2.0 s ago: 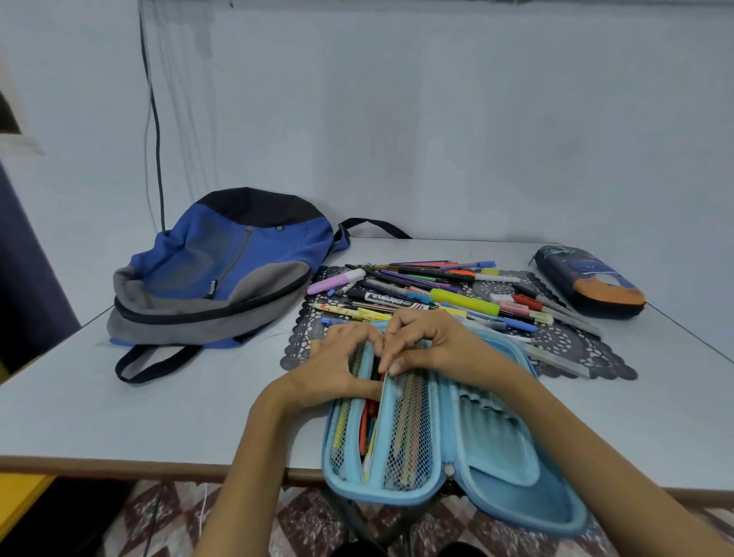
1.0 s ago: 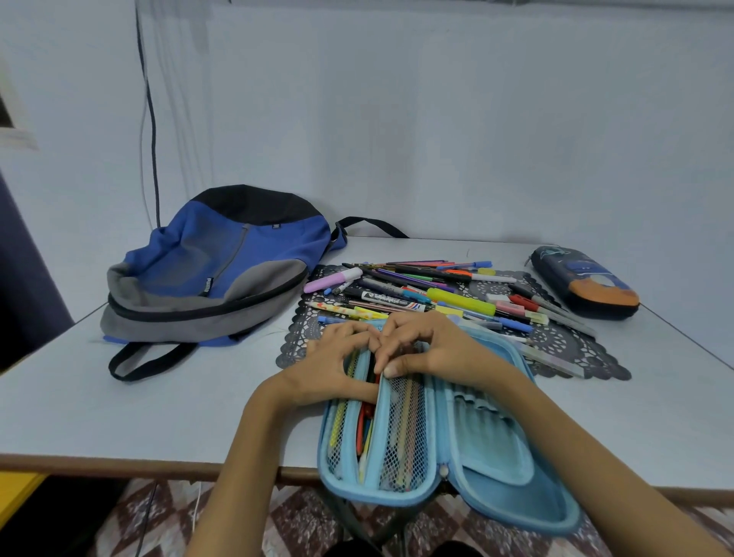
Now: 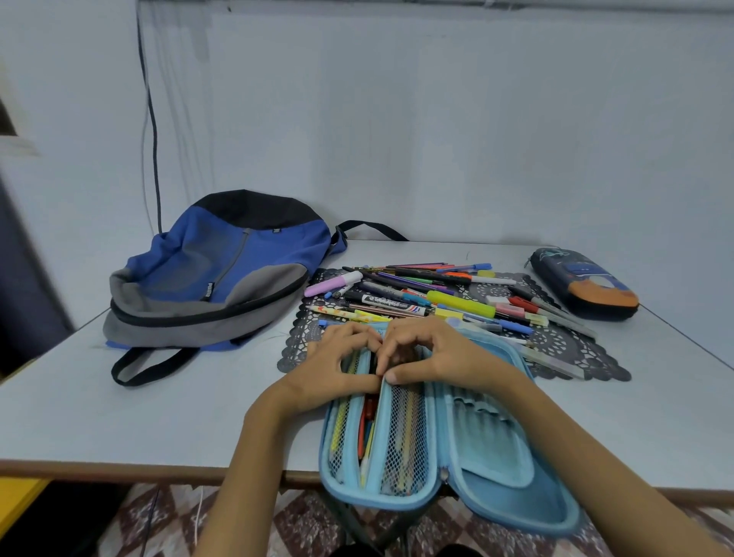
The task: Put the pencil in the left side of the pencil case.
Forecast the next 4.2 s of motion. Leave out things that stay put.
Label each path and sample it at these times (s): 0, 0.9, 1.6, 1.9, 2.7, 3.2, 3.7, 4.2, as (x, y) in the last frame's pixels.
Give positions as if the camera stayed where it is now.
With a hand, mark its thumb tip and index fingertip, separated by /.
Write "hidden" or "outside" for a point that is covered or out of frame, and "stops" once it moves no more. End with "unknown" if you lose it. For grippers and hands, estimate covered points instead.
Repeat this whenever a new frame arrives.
white pencil: hidden (492, 332) (396, 324) (390, 340) (376, 377) stops
left hand: (383, 384)/(383, 360) (372, 368)/(383, 354) (365, 352)/(353, 359) (369, 349)/(358, 358) (366, 351)/(353, 360) stops
right hand: (382, 377)/(378, 370) (520, 334)/(506, 337) (416, 285)/(418, 270) (365, 379)/(368, 370) (385, 349)/(377, 346) (464, 298)/(454, 290) (453, 303)/(445, 292) (405, 282)/(411, 275)

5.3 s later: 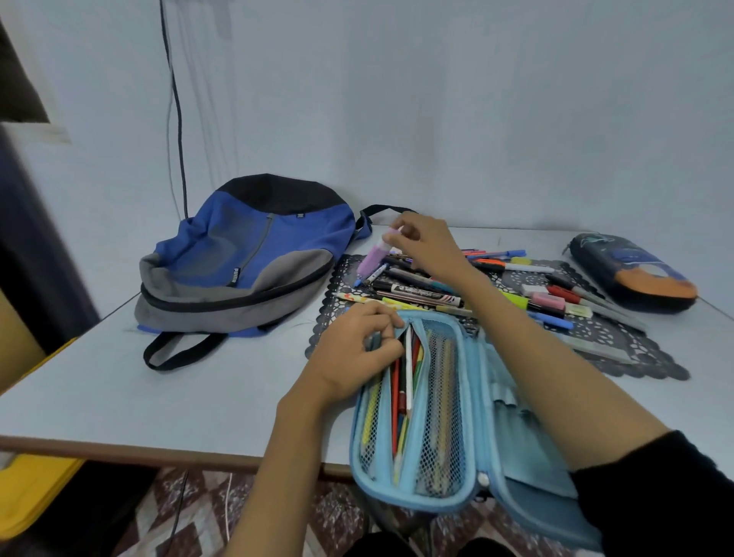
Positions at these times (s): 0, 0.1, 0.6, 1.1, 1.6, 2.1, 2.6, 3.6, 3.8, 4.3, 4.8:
pink highlighter: (378, 253) (385, 251) (413, 348) (407, 378) stops
right hand: (389, 235)/(390, 237) (397, 221)/(396, 226) (405, 289)/(408, 294) (406, 363)/(409, 342) (402, 365)/(408, 339) (427, 377)/(417, 367) (419, 380)/(417, 376) (432, 306)/(426, 307) (417, 306)/(407, 310) (419, 319)/(423, 322) (434, 319)/(416, 319)

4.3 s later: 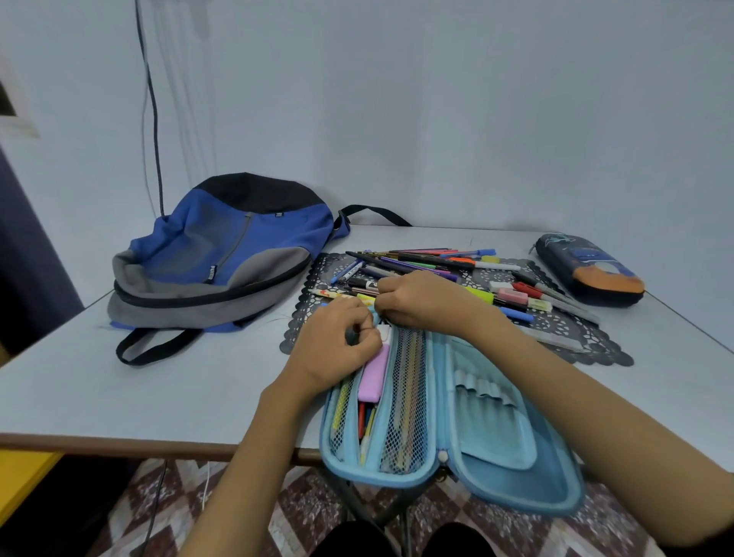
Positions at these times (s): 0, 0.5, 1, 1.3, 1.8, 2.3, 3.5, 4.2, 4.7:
light blue pencil case: (443, 402) (443, 402) (444, 401) (446, 402) (445, 404) (445, 405) (440, 418) (440, 408) (447, 395)
left hand: (374, 330)/(360, 338) (375, 333)/(361, 341) (378, 331)/(362, 341) (379, 333)/(367, 345) (380, 335)/(369, 341) (383, 337)/(362, 338) (363, 315)/(374, 321) (375, 316)/(385, 316) (353, 323)/(369, 316)
right hand: (390, 313)/(394, 316) (404, 312)/(387, 313) (397, 310)/(397, 314) (393, 305)/(394, 311) (392, 311)/(388, 316) (391, 310)/(386, 314) (388, 325)/(387, 335) (374, 326)/(384, 329) (373, 327)/(378, 329)

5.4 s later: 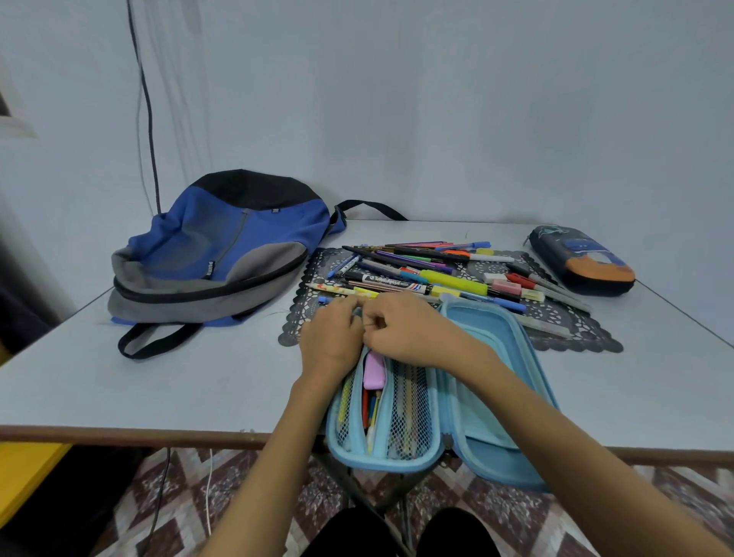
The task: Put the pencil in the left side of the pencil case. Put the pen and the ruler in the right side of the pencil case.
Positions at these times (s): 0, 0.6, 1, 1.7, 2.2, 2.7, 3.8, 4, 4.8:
light blue pencil case: (443, 388) (444, 387) (443, 386) (444, 390) (443, 388) (441, 390) (382, 390) stops
blue ballpoint pen: (490, 301) (490, 301) (490, 301) (490, 301) (490, 301) (490, 301) (490, 301) (490, 301) (472, 242)
left hand: (358, 312)/(367, 311) (356, 316)/(373, 310) (345, 319)/(371, 306) (348, 315)/(373, 306) (398, 310)/(378, 307) (401, 322)/(377, 311) (362, 316)/(345, 294) (367, 312)/(353, 299) (364, 307)/(355, 296)
right hand: (371, 335)/(381, 338) (353, 360)/(374, 363) (353, 391)/(375, 383) (361, 446)/(376, 436) (423, 382)/(411, 327) (489, 345)/(488, 305) (434, 359)/(436, 337) (436, 358)/(430, 347) (510, 228)/(507, 227)

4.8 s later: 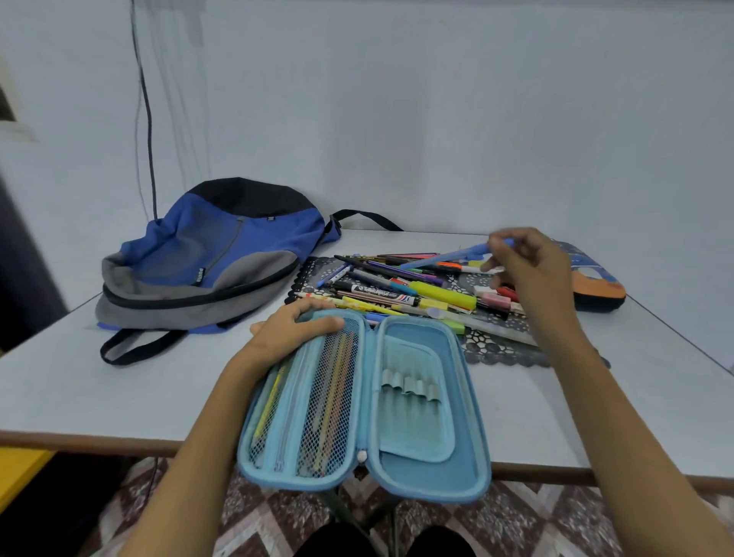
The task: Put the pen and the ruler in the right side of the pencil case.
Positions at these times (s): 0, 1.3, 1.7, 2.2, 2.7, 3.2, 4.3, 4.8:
blue ballpoint pen: (456, 255) (387, 376) (386, 387) stops
blue ballpoint pen: hidden (375, 316) (375, 316) (375, 316) (372, 315) (364, 301) (399, 352) (399, 389)
left hand: (347, 318)/(341, 307) (341, 319)/(338, 310) (343, 319)/(340, 311) (340, 321)/(338, 312) (341, 322)/(337, 313) (341, 318)/(338, 301) (350, 353)/(356, 336) (351, 350)/(355, 335)
right hand: (495, 242)/(492, 241) (389, 336)/(384, 325) (387, 343)/(384, 334) (409, 299)/(407, 298) (384, 313)/(382, 314) (390, 296)/(393, 294) (399, 307)/(401, 305) (396, 335)/(394, 332)

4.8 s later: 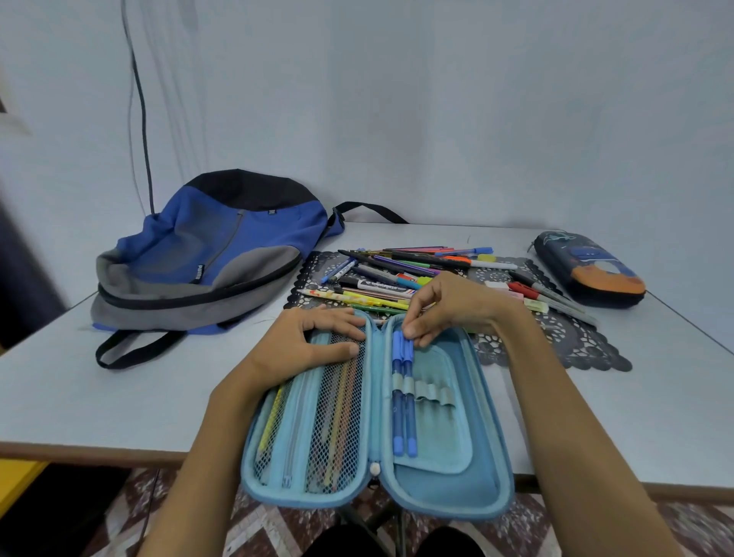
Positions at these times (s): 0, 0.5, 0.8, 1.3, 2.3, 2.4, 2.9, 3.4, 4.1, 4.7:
blue ballpoint pen with white label: (338, 271) (338, 271) (342, 270) (324, 264) (411, 299) (416, 300) (418, 328) (421, 354) (420, 398) (420, 397)
left hand: (359, 352)/(362, 336) (315, 267)/(325, 258) (326, 277)/(327, 277) (317, 271)/(315, 270) (407, 323)/(407, 316) (416, 323)/(410, 319) (411, 336)/(408, 329) (409, 336)/(406, 331) (410, 337)/(405, 331) (389, 336)/(397, 318)
right hand: (405, 335)/(403, 332) (399, 303)/(399, 307) (400, 302)/(399, 308) (398, 304)/(397, 309) (420, 262)/(422, 259) (419, 267)/(422, 263) (413, 289)/(414, 282) (416, 314)/(420, 305) (418, 347)/(414, 336) (419, 348)/(415, 337)

